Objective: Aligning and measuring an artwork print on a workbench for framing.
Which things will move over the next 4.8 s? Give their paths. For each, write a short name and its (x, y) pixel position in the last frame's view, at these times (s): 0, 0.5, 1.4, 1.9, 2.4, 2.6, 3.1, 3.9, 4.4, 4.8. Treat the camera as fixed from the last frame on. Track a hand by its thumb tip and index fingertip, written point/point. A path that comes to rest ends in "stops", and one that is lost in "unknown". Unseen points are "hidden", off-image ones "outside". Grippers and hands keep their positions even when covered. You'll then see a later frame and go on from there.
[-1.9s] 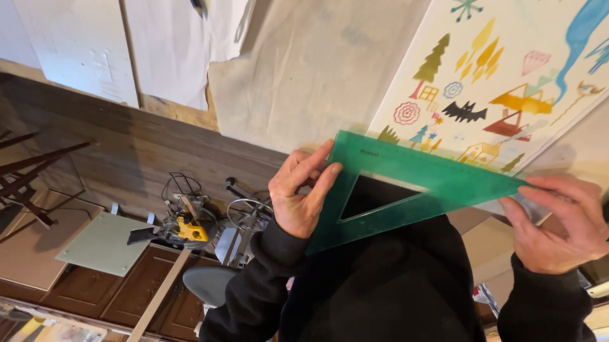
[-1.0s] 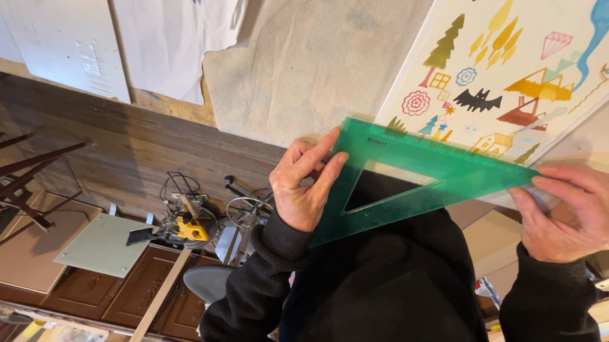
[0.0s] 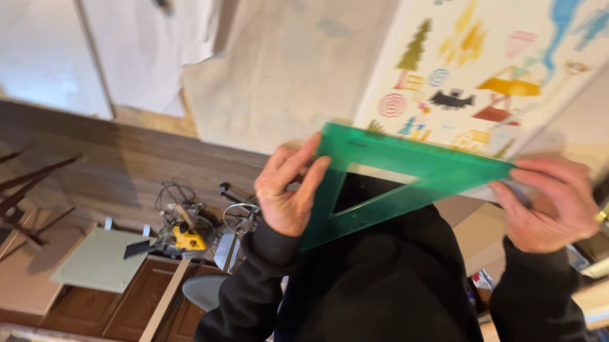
green triangular set square: (414, 165) (431, 160) (434, 162) (424, 173) (423, 164) (422, 163) (420, 164) (431, 200) stops
left hand: (328, 163)/(320, 139) (322, 165)/(314, 142) (323, 164)/(317, 139) (329, 174)/(326, 150) (331, 165)/(325, 138) (333, 164)/(326, 138) (333, 164)/(327, 140) (332, 178)/(332, 156) stops
right hand: (490, 178)/(518, 173) (495, 175)/(546, 158) (493, 179)/(540, 166) (491, 196)/(513, 180) (505, 172)/(525, 162) (496, 173)/(520, 162) (498, 174)/(521, 161) (536, 177)/(526, 160) (535, 174)/(524, 153) (536, 173)/(524, 151)

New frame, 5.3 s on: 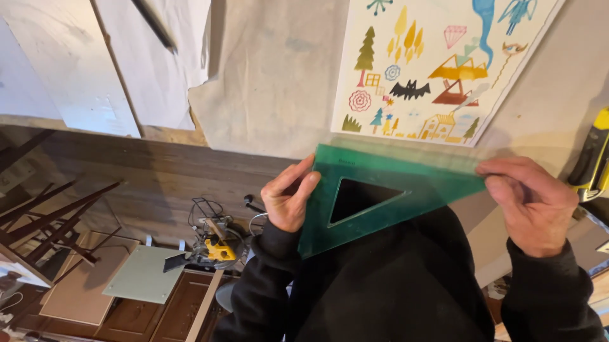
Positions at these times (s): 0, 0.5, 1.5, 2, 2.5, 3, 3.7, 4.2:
green triangular set square: (400, 179) (399, 176) (308, 206) (247, 66) (258, 30) (254, 37) (248, 42) (218, 76)
left hand: (318, 177)/(313, 158) (314, 177)/(307, 160) (261, 195)/(197, 159) (223, 141)/(145, 133) (251, 130)/(166, 111) (347, 154)/(343, 118) (302, 112)/(265, 92) (337, 155)/(335, 136)
right hand: (490, 184)/(487, 167) (468, 181)/(475, 170) (377, 221)/(381, 208) (533, 155)/(549, 146) (511, 141)/(527, 135) (500, 144)/(515, 137) (516, 164)/(526, 159) (509, 165)/(521, 158)

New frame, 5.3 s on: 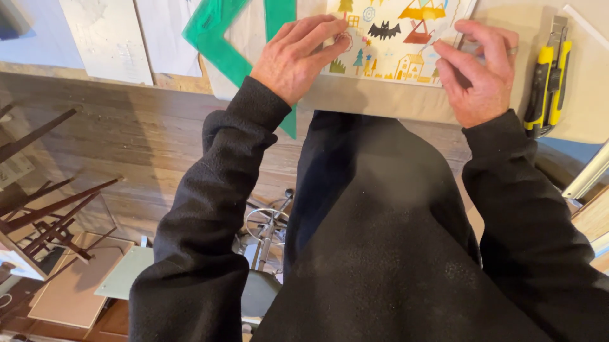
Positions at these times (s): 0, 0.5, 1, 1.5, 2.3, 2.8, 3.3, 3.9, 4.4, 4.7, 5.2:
left hand: (333, 53)/(347, 36) (340, 48)/(349, 38) (335, 50)/(349, 39) (336, 47)/(349, 39) (367, 24)/outside (357, 32)/outside (359, 29)/outside (357, 33)/outside (356, 34)/outside (357, 34)/outside (357, 39)/outside
right hand: (442, 58)/(437, 47) (441, 66)/(439, 49) (441, 64)/(439, 48) (444, 65)/(441, 48) (442, 65)/(438, 52) (449, 18)/outside (452, 9)/outside (455, 10)/outside stops

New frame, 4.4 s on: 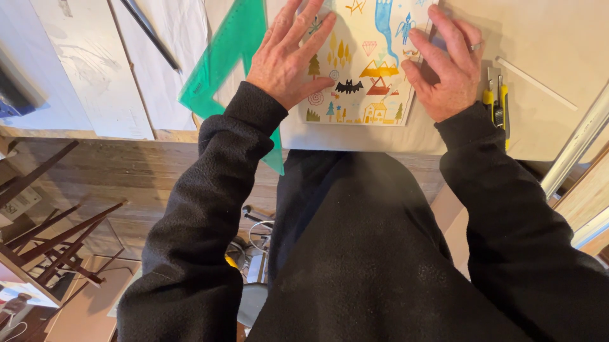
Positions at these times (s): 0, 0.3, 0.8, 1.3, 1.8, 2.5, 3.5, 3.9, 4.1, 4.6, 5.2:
left hand: (328, 79)/(334, 15) (329, 80)/(336, 14) (329, 84)/(336, 17) (328, 83)/(336, 20) (318, 78)/(333, 17) (320, 86)/(332, 14) (320, 87)/(330, 14) (318, 87)/(325, 19) (319, 84)/(325, 19) (309, 109)/(325, 54) (304, 107)/(322, 54)
right hand: (407, 59)/(409, 36) (404, 60)/(411, 36) (405, 62)/(410, 38) (404, 65)/(409, 42) (407, 69)/(412, 43) (408, 67)/(411, 43) (407, 64)/(409, 43) (396, 75)/(406, 40) (380, 102)/(408, 43) (378, 110)/(409, 38) (378, 113)/(408, 37)

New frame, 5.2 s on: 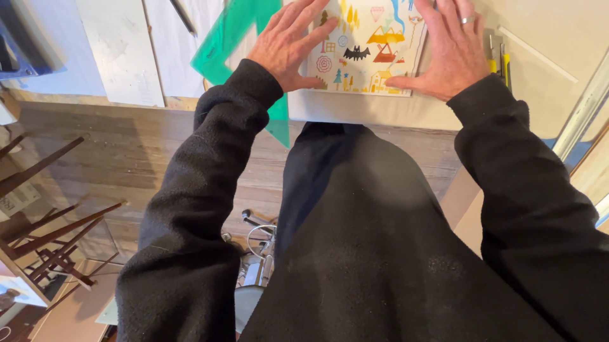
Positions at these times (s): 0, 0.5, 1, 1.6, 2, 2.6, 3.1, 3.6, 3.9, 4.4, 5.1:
left hand: (315, 78)/(336, 19) (314, 79)/(335, 21) (319, 88)/(337, 25) (319, 87)/(337, 14) (305, 65)/(330, 16) (307, 70)/(330, 16) (307, 71)/(331, 20) (306, 70)/(329, 20) (303, 65)/(329, 19) stops
right hand: (388, 82)/(419, 1) (389, 85)/outside (388, 66)/(418, 4) (388, 58)/(421, 4) (388, 62)/(418, 9) (388, 64)/(420, 9) stops

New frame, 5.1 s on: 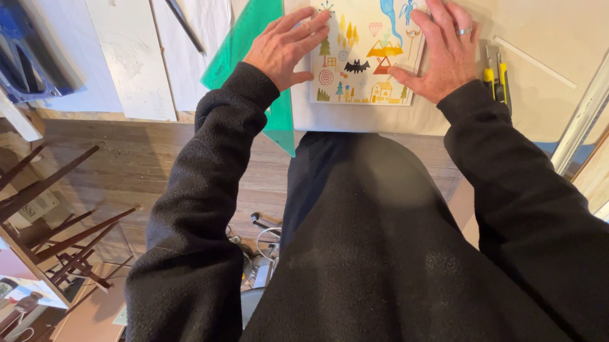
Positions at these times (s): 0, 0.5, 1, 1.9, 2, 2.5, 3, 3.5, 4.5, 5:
left hand: (304, 70)/(326, 26) (304, 69)/(326, 27) (304, 69)/(326, 28) (308, 79)/(330, 27) (309, 80)/(330, 28) (297, 57)/(322, 31) (315, 76)/(324, 34) (314, 77)/(325, 34) (330, 71)/(324, 40) (339, 79)/(326, 43)
right hand: (389, 67)/(414, 15) (389, 66)/(414, 14) (388, 66)/(413, 16) (388, 65)/(417, 8) (387, 67)/(416, 9) (388, 72)/(413, 19) (387, 78)/(412, 21) (386, 78)/(409, 23) (394, 53)/(404, 23) (399, 60)/(409, 26)

